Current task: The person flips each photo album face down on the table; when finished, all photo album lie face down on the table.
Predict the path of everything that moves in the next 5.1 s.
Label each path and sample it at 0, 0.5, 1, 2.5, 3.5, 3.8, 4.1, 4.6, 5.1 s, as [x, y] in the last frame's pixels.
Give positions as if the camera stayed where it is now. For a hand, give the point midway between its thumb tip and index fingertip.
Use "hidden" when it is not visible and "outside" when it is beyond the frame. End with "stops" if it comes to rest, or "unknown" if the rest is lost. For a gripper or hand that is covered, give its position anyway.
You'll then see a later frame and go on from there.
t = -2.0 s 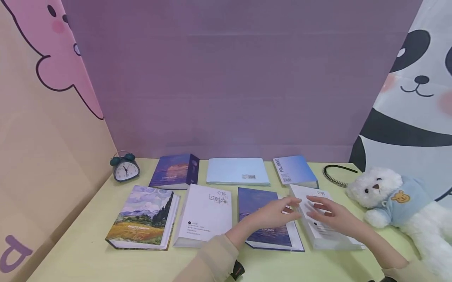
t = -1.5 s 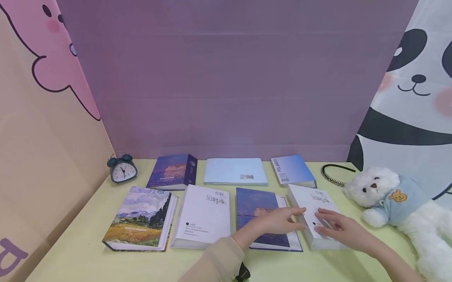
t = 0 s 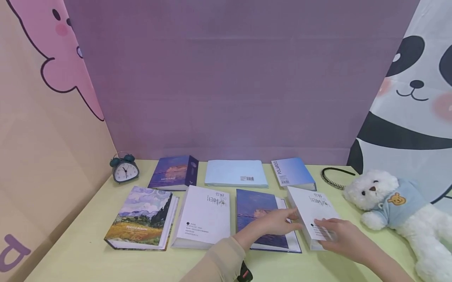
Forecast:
left hand: [308, 213] [307, 208] [310, 201] [321, 223] [317, 232] stops
right hand: [321, 230] [325, 216] [329, 206] [350, 208] [352, 216] [350, 215] stops

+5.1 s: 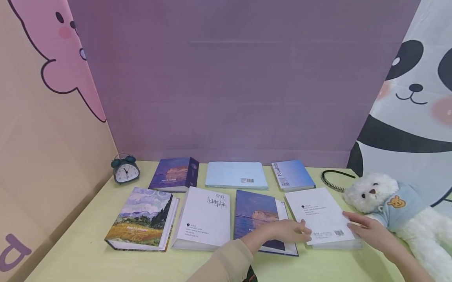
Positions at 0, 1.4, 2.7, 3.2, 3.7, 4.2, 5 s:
purple seascape photo album: [263, 221] [263, 221] [260, 219] [258, 215] [256, 211] [252, 209] [249, 206]
left hand: [318, 231] [254, 199] [244, 208] [243, 203] [243, 196] [240, 193] [241, 187]
right hand: [348, 215] [280, 207] [275, 215] [272, 211] [269, 206] [264, 204] [255, 199]

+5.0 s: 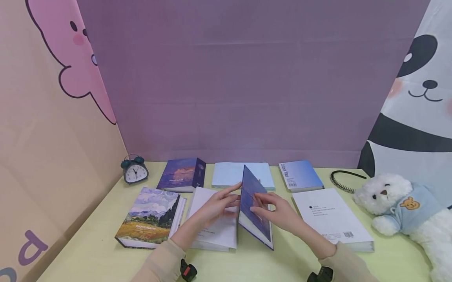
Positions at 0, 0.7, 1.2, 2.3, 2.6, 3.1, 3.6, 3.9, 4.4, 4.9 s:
purple seascape photo album: [255, 207] [255, 202] [256, 204] [270, 205] [273, 208] [271, 216] stops
left hand: [247, 187] [252, 185] [253, 187] [267, 199] [273, 205] [271, 219] [270, 224] [270, 226] [270, 225] [267, 217]
right hand: [261, 200] [265, 188] [271, 187] [281, 190] [287, 192] [291, 205] [292, 210] [292, 213] stops

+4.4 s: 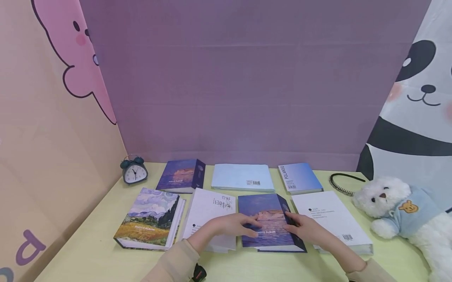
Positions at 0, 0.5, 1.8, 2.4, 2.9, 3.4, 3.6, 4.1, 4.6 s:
left hand: [269, 227] [267, 219] [259, 215] [232, 205] [213, 201] [205, 209] stops
right hand: [290, 216] [288, 214] [278, 210] [252, 212] [238, 221] [237, 226] stops

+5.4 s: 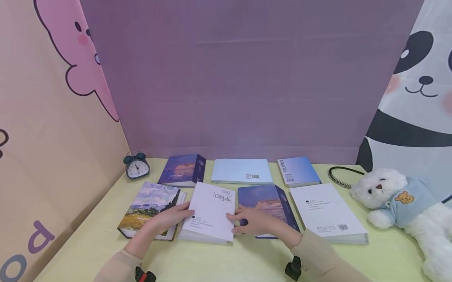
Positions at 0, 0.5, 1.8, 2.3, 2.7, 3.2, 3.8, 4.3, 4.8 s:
white photo album with Chinese lettering: [209, 212] [207, 210] [201, 206] [198, 201] [205, 200] [219, 199] [230, 202] [215, 206] [208, 208]
left hand: [203, 203] [199, 196] [194, 189] [195, 183] [204, 183] [218, 190] [227, 200] [215, 202] [207, 206]
right hand: [238, 219] [233, 216] [211, 198] [212, 189] [218, 185] [233, 183] [247, 186] [238, 196] [235, 199]

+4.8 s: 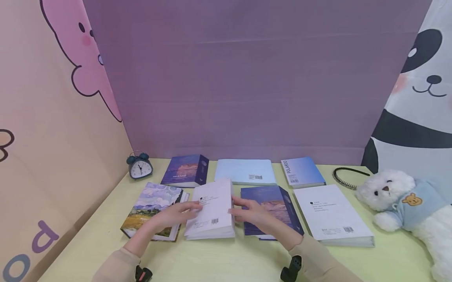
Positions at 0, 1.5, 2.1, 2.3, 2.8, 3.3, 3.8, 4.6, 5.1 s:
wheat field painting photo album: [155, 211] [155, 211] [155, 211] [155, 211] [155, 211] [155, 212] [155, 211] [148, 205] [148, 203]
left hand: [210, 207] [211, 208] [196, 195] [188, 193] [168, 187] [155, 198] [154, 201] [148, 189] [147, 185]
right hand: [238, 201] [241, 203] [222, 195] [212, 195] [190, 202] [178, 216] [179, 221] [169, 207] [161, 199]

